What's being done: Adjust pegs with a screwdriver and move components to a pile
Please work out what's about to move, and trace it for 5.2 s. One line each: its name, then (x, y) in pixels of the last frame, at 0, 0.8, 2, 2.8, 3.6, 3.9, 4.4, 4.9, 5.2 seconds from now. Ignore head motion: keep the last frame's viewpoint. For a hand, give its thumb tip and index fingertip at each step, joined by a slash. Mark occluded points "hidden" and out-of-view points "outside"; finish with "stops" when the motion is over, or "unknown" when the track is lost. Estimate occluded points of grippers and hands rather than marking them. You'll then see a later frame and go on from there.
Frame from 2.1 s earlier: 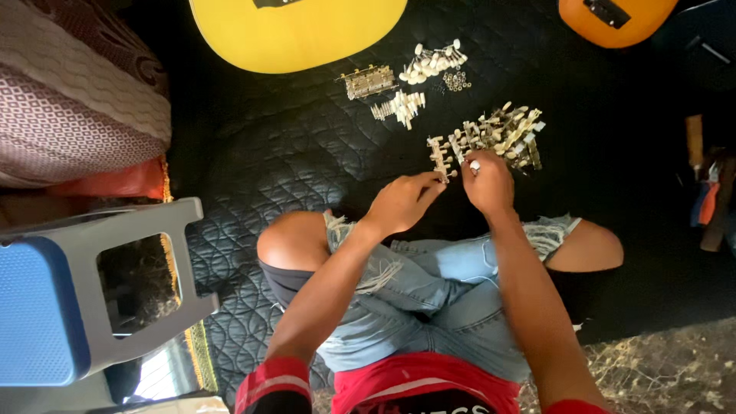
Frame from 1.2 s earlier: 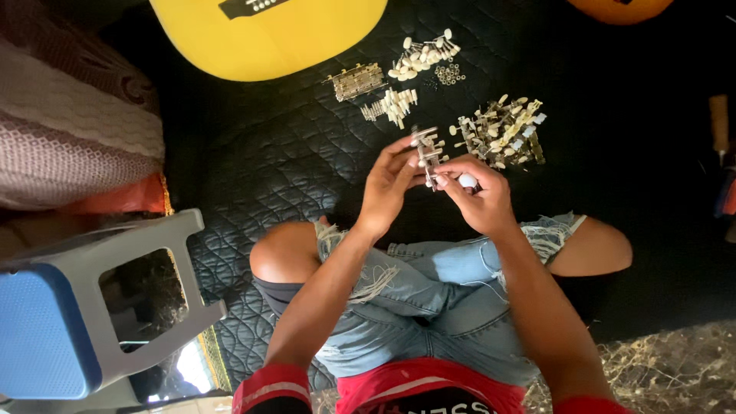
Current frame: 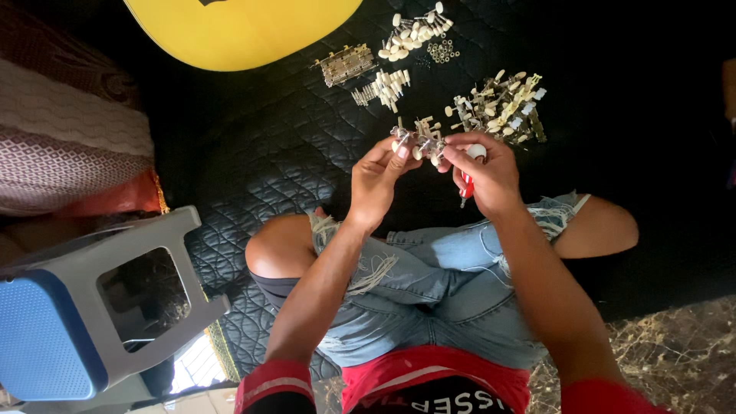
stars-and-stripes screwdriver: (470, 175) (467, 169) (465, 179) (463, 183) (485, 163) (470, 148) (467, 152) (444, 161) (443, 164)
silver tuner strip with cream oval knobs: (419, 143) (409, 139) (407, 149) (408, 143) (410, 139) (409, 144) (406, 144) (395, 138) (391, 138)
left hand: (403, 150)/(408, 134) (405, 147)/(396, 129) (431, 171)/(427, 167) (407, 151)/(404, 127) (410, 153)/(398, 129) (411, 154)/(408, 131) (411, 153)/(407, 133) (400, 148)/(396, 128) (394, 149)/(392, 129)
right hand: (448, 153)/(449, 141) (436, 161)/(438, 148) (443, 161)/(444, 153) (437, 162)/(439, 152) (516, 136)/(498, 143) (506, 139)/(489, 136) (501, 146)/(489, 142) (452, 167)/(457, 150) (445, 171)/(452, 151)

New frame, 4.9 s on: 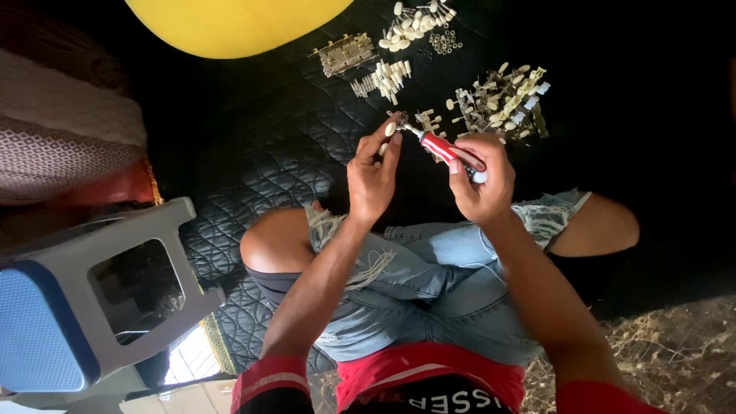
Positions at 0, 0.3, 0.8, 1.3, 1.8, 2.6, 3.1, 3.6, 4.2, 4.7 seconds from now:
stars-and-stripes screwdriver: (446, 153) (445, 156) (447, 159) (449, 168) (445, 164) (449, 158) (450, 161) (446, 160) stops
right hand: (454, 159)/(460, 142) (447, 164)/(455, 143) (452, 162)/(454, 150) (441, 173)/(446, 162) (439, 169)/(453, 150) (445, 166)/(466, 144) (447, 166)/(467, 142) (441, 170)/(464, 144) (442, 167)/(464, 140) (448, 164)/(461, 139)

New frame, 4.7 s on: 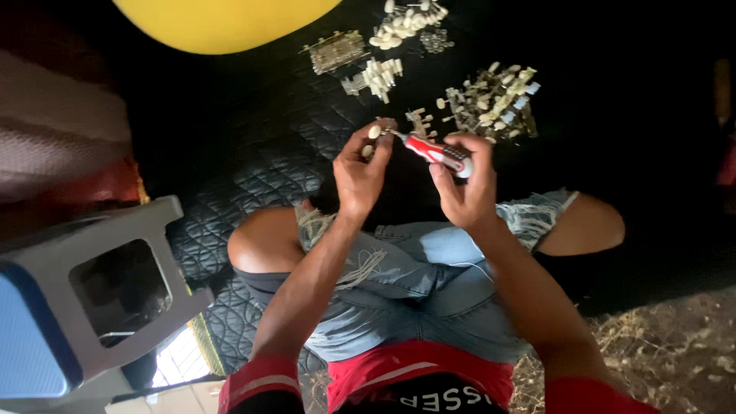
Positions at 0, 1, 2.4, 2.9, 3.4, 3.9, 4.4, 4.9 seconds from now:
stars-and-stripes screwdriver: (436, 153) (441, 159) (540, 117) (486, 140) (454, 147) (453, 132) (490, 120) (410, 172)
silver tuner strip with cream oval knobs: (381, 136) (383, 135) (354, 131) (376, 133) (231, 136) (220, 135) (228, 133) (236, 132)
gold tuner strip with square pearly knobs: (420, 124) (420, 124) (420, 124) (420, 124) (420, 124) (422, 126) (444, 143) (394, 178)
left hand: (394, 137)/(389, 123) (397, 136)/(391, 120) (353, 124)/(351, 110) (377, 130)/(379, 116) (214, 130)/(201, 108) (201, 132)/(192, 111) (211, 133)/(200, 111) (220, 130)/(208, 109)
right hand: (439, 163)/(453, 138) (436, 170)/(455, 144) (562, 113)/(555, 107) (455, 134)/(460, 128) (440, 155)/(447, 152) (438, 136)/(440, 130) (475, 120)/(470, 113) (410, 186)/(407, 170)

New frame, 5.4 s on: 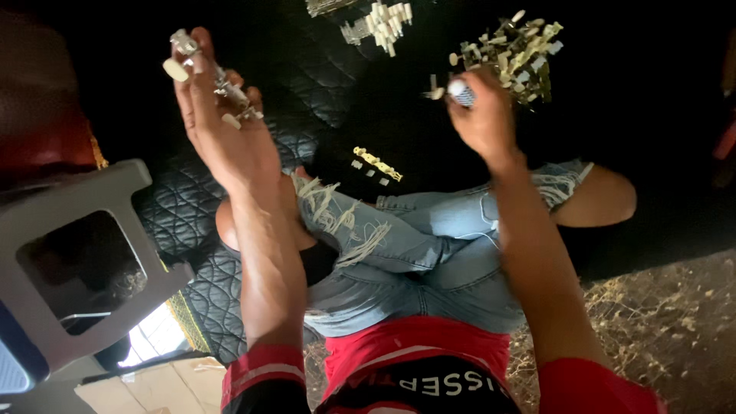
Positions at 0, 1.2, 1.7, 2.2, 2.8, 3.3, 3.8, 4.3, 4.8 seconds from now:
stars-and-stripes screwdriver: (461, 92) (442, 9) outside (467, 37) (470, 89) (492, 87) (476, 98) (483, 96) (515, 56)
silver tuner strip with cream oval knobs: (219, 80) (246, 60) (245, 45) (297, 40) (408, 91) (423, 90) (420, 110) (424, 112) (323, 58)
silver tuner strip with small round knobs: (438, 90) (439, 151) stops
left hand: (201, 74)/(184, 46) (234, 49)/(223, 22) (232, 38)/(222, 8) (300, 47)/(286, 18) (426, 91)/(424, 65) (431, 101)/(433, 76) (424, 116)/(433, 97) (427, 121)/(433, 99) (312, 49)/(312, 24)
right hand: (451, 98)/(454, 82) (431, 21)/(432, 22) (431, 8)/(429, 2) (440, 30)/(442, 22) (431, 82)/(436, 76) (463, 75)/(457, 69) (445, 91)/(444, 90) (462, 78)/(462, 83) (484, 26)/(499, 15)

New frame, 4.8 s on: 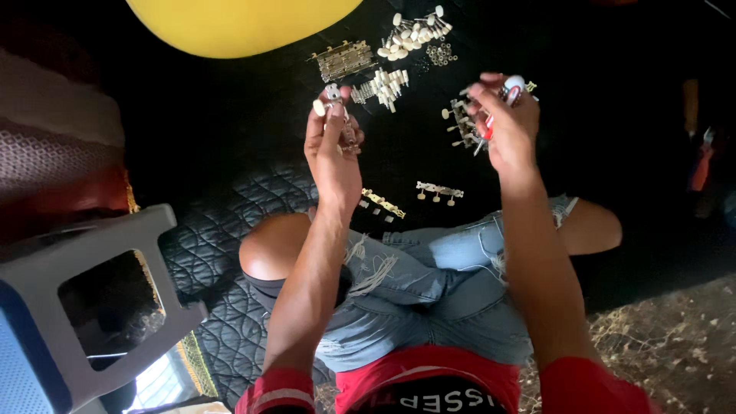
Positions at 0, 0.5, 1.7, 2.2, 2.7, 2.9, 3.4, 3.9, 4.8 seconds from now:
stars-and-stripes screwdriver: (499, 110) (433, 68) (467, 35) (472, 37) (494, 89) (482, 129) (484, 139) (473, 145) (468, 151)
silver tuner strip with cream oval knobs: (343, 117) (289, 102) (290, 101) (296, 99) (318, 91) (364, 103) (431, 137) (440, 159) (436, 163)
left hand: (334, 111)/(334, 92) (281, 99)/(275, 76) (282, 97)/(276, 75) (290, 95)/(284, 76) (317, 93)/(316, 73) (369, 107)/(364, 88) (429, 146)/(430, 132) (448, 167)/(451, 157) (443, 170)/(444, 164)
right hand: (471, 88)/(483, 80) (408, 77)/(410, 74) (442, 42)/(445, 39) (451, 46)/(455, 41) (464, 96)/(465, 83) (451, 138)/(453, 124) (454, 134)/(457, 121) (449, 146)/(454, 139) (439, 156)/(444, 149)

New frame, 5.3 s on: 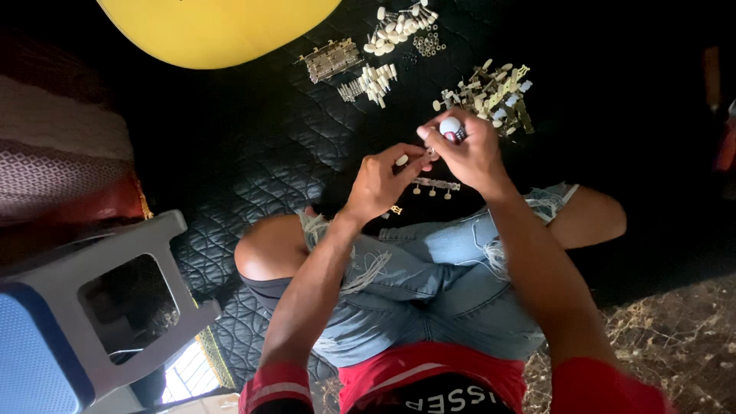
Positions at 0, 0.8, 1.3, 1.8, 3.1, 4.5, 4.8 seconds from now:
stars-and-stripes screwdriver: (452, 130) (487, 103) (478, 108) (449, 116) (426, 141) (479, 143) (482, 143)
silver tuner strip with cream oval knobs: (419, 160) (299, 111) (270, 114) (264, 116) (321, 121) (409, 131) (402, 124)
single cream tuning peg: (427, 133) (449, 100) (446, 98) (420, 110) hidden hidden hidden
left hand: (423, 161)/(427, 153) (292, 104)/(292, 95) (259, 109)/(259, 98) (251, 111)/(252, 100) (288, 107)/(328, 100) (405, 141)/(411, 124) (401, 137)/(400, 119)
right hand: (425, 135)/(430, 135) (458, 96)/(461, 96) (450, 100)/(454, 101) (423, 117)/(427, 113) (399, 146)/(399, 135) (477, 120)/(468, 114) (517, 121)/(489, 117)

